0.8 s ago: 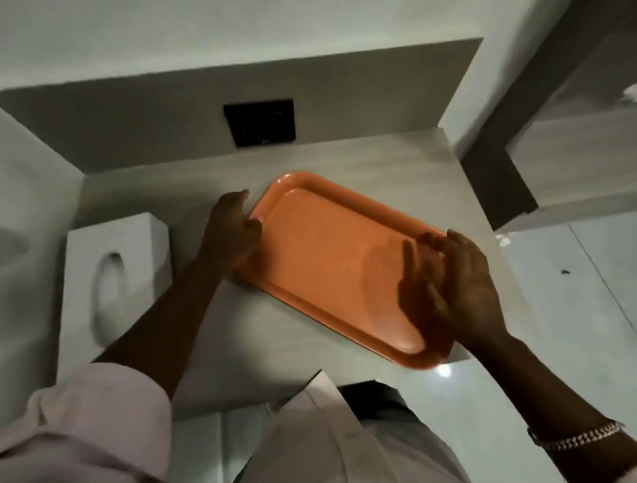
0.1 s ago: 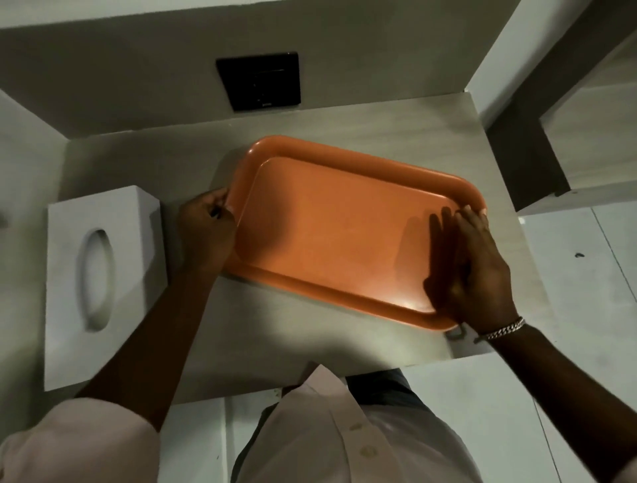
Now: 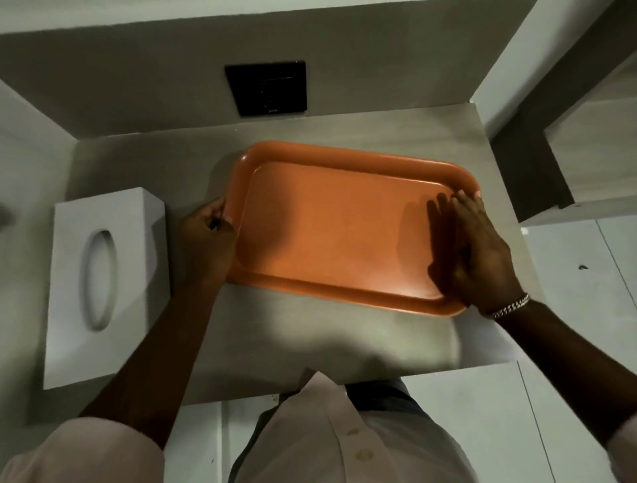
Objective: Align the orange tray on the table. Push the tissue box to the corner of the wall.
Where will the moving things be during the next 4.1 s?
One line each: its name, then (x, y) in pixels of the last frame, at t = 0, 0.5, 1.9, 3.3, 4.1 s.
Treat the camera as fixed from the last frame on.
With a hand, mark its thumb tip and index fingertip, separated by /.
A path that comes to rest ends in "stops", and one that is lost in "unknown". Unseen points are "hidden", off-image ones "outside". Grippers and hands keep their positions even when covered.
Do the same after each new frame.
orange plastic tray: (350, 229) (335, 219) (334, 178) (348, 163) (348, 163)
white tissue box: (102, 282) (102, 282) (102, 282) (94, 286) (65, 259)
left hand: (226, 217)/(229, 194) (220, 237)/(223, 203) (312, 267)/(287, 222) (165, 294)/(77, 268) (130, 278)/(49, 243)
right hand: (435, 256)/(450, 204) (428, 224)/(418, 174) (335, 260)/(350, 215) (187, 310)/(181, 271) (179, 314)/(172, 271)

